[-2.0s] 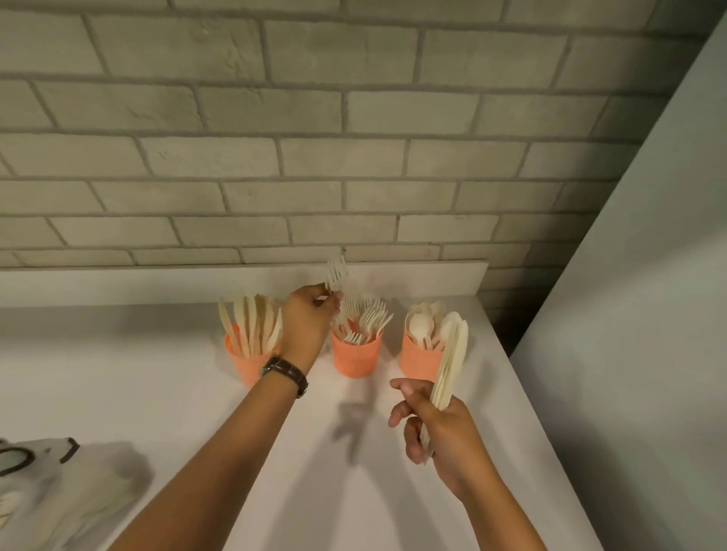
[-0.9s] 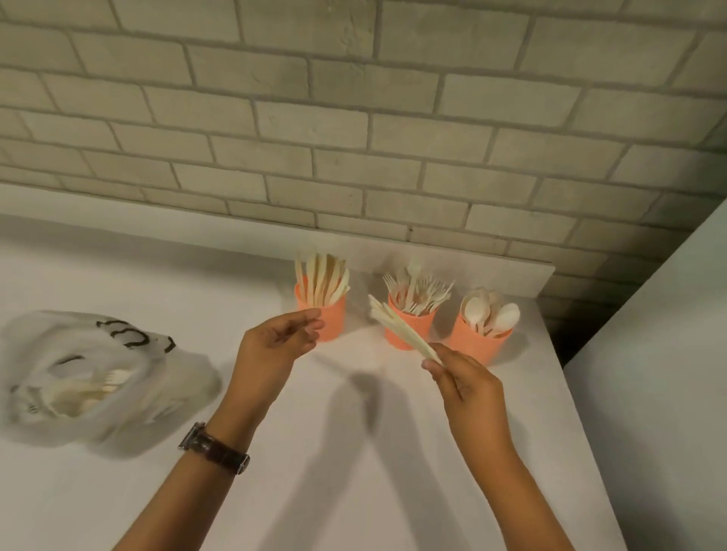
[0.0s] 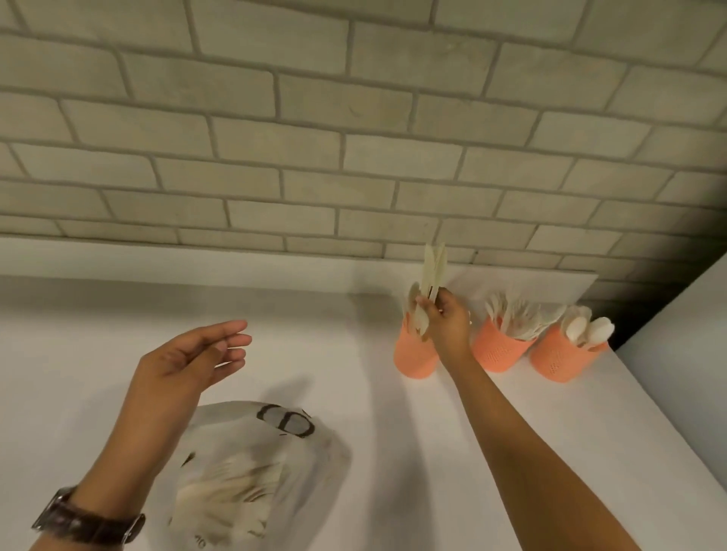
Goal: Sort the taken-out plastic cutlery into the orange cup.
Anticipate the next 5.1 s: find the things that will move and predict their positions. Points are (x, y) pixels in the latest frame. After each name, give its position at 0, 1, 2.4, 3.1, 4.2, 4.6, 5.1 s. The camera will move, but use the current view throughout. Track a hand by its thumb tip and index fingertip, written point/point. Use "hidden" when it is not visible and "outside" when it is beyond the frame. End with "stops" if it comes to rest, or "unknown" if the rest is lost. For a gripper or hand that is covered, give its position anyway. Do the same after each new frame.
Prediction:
translucent plastic bag: (244, 477) (248, 489) (267, 472) (268, 474) (269, 465) (263, 458) (252, 457)
bunch of mixed plastic cutlery: hidden (228, 503) (262, 496) (257, 494) (278, 461) (312, 438) (363, 376)
left hand: (222, 342)/(244, 323) (191, 489)/(185, 463) (195, 515)/(202, 420) (196, 509)/(201, 418) (195, 485)/(190, 402) (202, 469)/(203, 390) (412, 480)/(385, 409)
right hand: (423, 298)/(424, 307) (274, 417)/(280, 426) (294, 479)/(273, 456) (267, 517)/(266, 475) (325, 449)/(303, 441) (331, 451)/(325, 450) (345, 384)/(341, 387)

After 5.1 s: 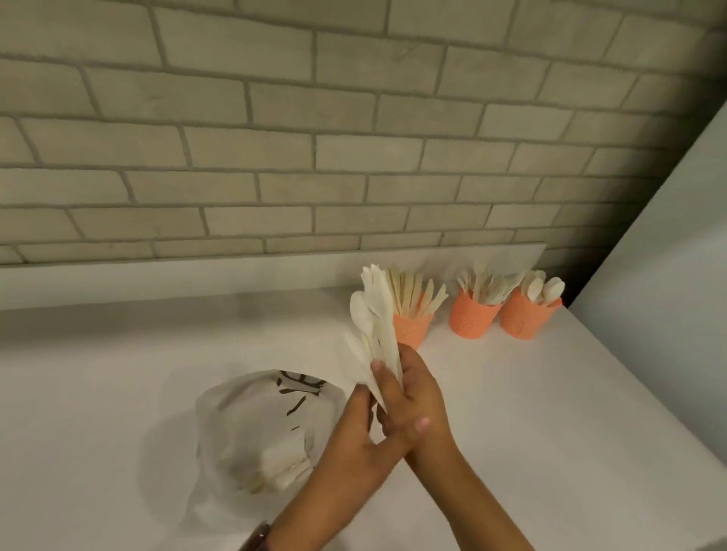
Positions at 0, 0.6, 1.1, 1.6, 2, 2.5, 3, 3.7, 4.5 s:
bunch of mixed plastic cutlery: (378, 339) (526, 317) (617, 317) (582, 319) (552, 329) (514, 331) (510, 328) (399, 370) (453, 346)
white plastic spoon: hidden hidden hidden (593, 309) (598, 316) (578, 299) (570, 286) hidden hidden
white plastic knife: hidden hidden hidden hidden hidden (523, 304) (523, 304) (458, 267) hidden
white plastic spoon: hidden hidden hidden hidden hidden hidden (516, 315) (407, 359) (485, 331)
left hand: (436, 408)/(398, 367) (529, 291)/(549, 298) (626, 308)/(653, 325) (602, 317)/(610, 317) (573, 324)/(574, 329) (529, 328)/(527, 322) (536, 321)/(526, 324) (413, 369)/(422, 359) (468, 343)/(489, 356)
right hand: (365, 348)/(359, 353) (579, 340)/(539, 341) (597, 341)/(575, 332) (638, 315)/(613, 313) (593, 315)/(605, 318) (577, 294)/(579, 294) (563, 289)/(565, 276) (460, 260)/(459, 262) (482, 336)/(485, 340)

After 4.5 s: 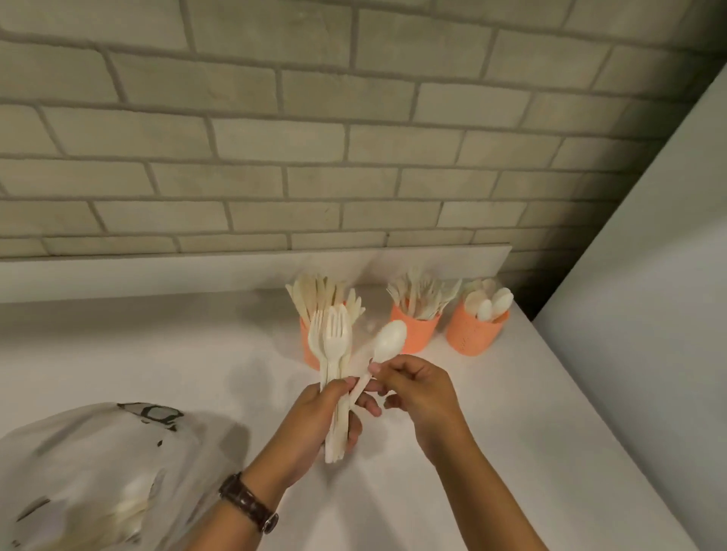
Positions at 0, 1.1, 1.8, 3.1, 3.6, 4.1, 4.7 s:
bunch of mixed plastic cutlery: (334, 381) (407, 363) (258, 384) (300, 384) (280, 382) (438, 273) (432, 298)
pair of plastic knives: hidden (424, 344) (374, 282) hidden hidden hidden hidden
white plastic knife: hidden hidden (251, 367) (398, 289) (354, 315) hidden hidden
left hand: (353, 377)/(377, 394) (430, 378)/(453, 383) (288, 373)/(304, 370) (312, 375)/(330, 381) (275, 369)/(297, 366) (434, 281)/(439, 287) (417, 312)/(415, 292)
right hand: (371, 369)/(373, 374) (417, 349)/(421, 368) (370, 281)/(370, 287) (402, 293)/(394, 297) (351, 324)/(346, 316) (504, 380)/(494, 372) (493, 385)/(493, 380)

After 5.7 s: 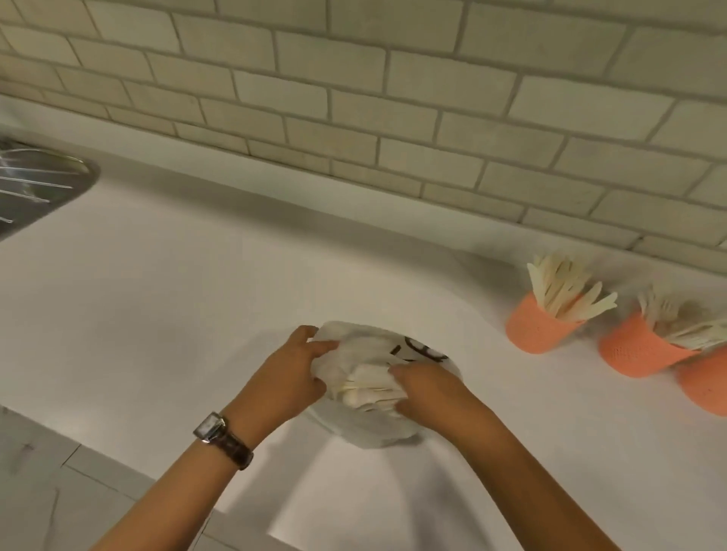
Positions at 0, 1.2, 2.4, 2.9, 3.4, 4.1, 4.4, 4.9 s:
translucent plastic bag: (377, 384) (390, 403) (380, 369) (384, 387) (361, 380) (320, 369) stops
bunch of plastic cutlery, mostly spoons: (370, 389) (360, 408) (366, 379) (354, 388) (397, 303) (650, 422) outside outside
white plastic spoon: hidden hidden hidden hidden hidden (655, 395) outside outside
left hand: (322, 377)/(345, 344) (345, 400)/(345, 325) (299, 348)/(329, 354) (312, 369)/(341, 349) (301, 349)/(329, 330) (536, 375)/(560, 381) outside outside
right hand: (391, 397)/(387, 368) (376, 404)/(366, 382) (384, 382)/(376, 379) (369, 392)/(366, 384) (358, 309)/(355, 312) (625, 384)/(618, 379) outside outside

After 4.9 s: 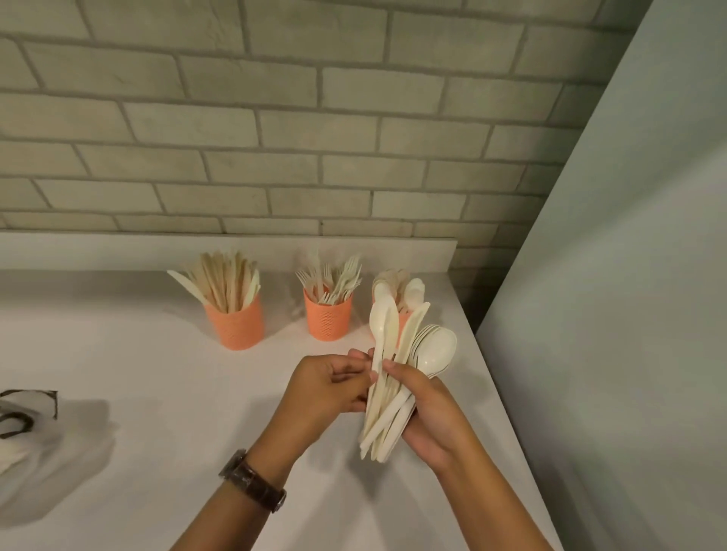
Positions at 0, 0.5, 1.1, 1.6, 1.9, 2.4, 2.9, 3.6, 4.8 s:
bunch of plastic cutlery, mostly spoons: (404, 392) (443, 377) (446, 358) (368, 345) (364, 348) (353, 365) (342, 366) (340, 345) (312, 340)
white plastic spoon: (377, 354) (375, 287) hidden hidden hidden hidden hidden hidden hidden
few plastic knives: (398, 364) (433, 362) (436, 342) (358, 325) (348, 320) (332, 346) (300, 349) (219, 285) hidden
left hand: (373, 375)/(380, 368) (376, 311)/(378, 302) (404, 313)/(404, 322) (311, 347)/(331, 334) (314, 347)/(333, 334) (343, 361)/(344, 354) (306, 348)/(318, 362) (223, 287)/(226, 290) (314, 344)/(319, 345)
right hand: (378, 365)/(361, 351) (422, 354)/(415, 349) (428, 331)/(422, 325) (330, 335)/(326, 331) (319, 348)/(314, 355) (322, 378)/(307, 374) (300, 355)/(287, 380) (299, 355)/(316, 359) (276, 384)/(298, 354)

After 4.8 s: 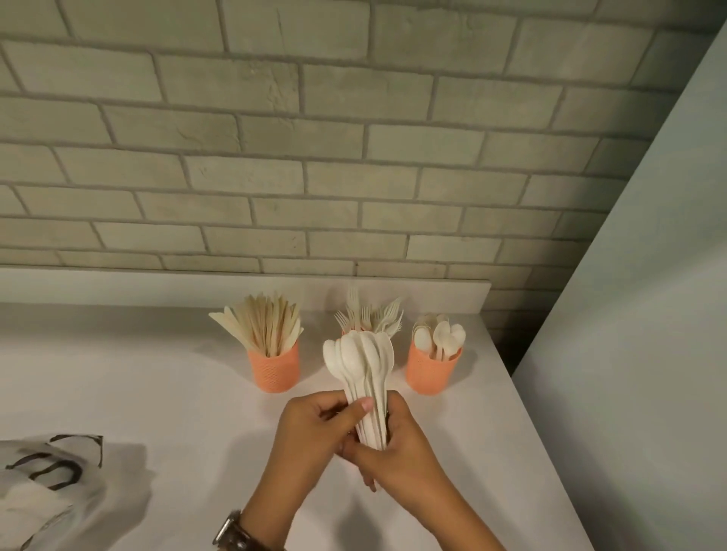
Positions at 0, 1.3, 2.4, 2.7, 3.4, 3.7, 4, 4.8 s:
bunch of plastic cutlery, mostly spoons: (368, 398) (401, 416) (528, 412) (493, 399) (433, 395) (438, 374) (471, 376) (523, 437)
small stack of plastic spoons: hidden (371, 403) (443, 349) hidden hidden hidden hidden hidden
few plastic spoons: hidden hidden hidden (478, 390) (365, 371) (354, 369) (362, 383) (443, 335)
left hand: (371, 402)/(376, 404) (374, 407)/(376, 395) (443, 355)/(441, 358) (479, 405)/(496, 400) (372, 372)/(391, 363) (356, 368)/(377, 357) (366, 381)/(389, 370) (441, 338)/(441, 352)
right hand: (332, 444)/(352, 411) (386, 427)/(376, 422) (512, 423)/(501, 415) (470, 422)/(478, 408) (425, 411)/(423, 383) (451, 398)/(459, 355) (465, 394)/(453, 372) (516, 440)/(499, 441)

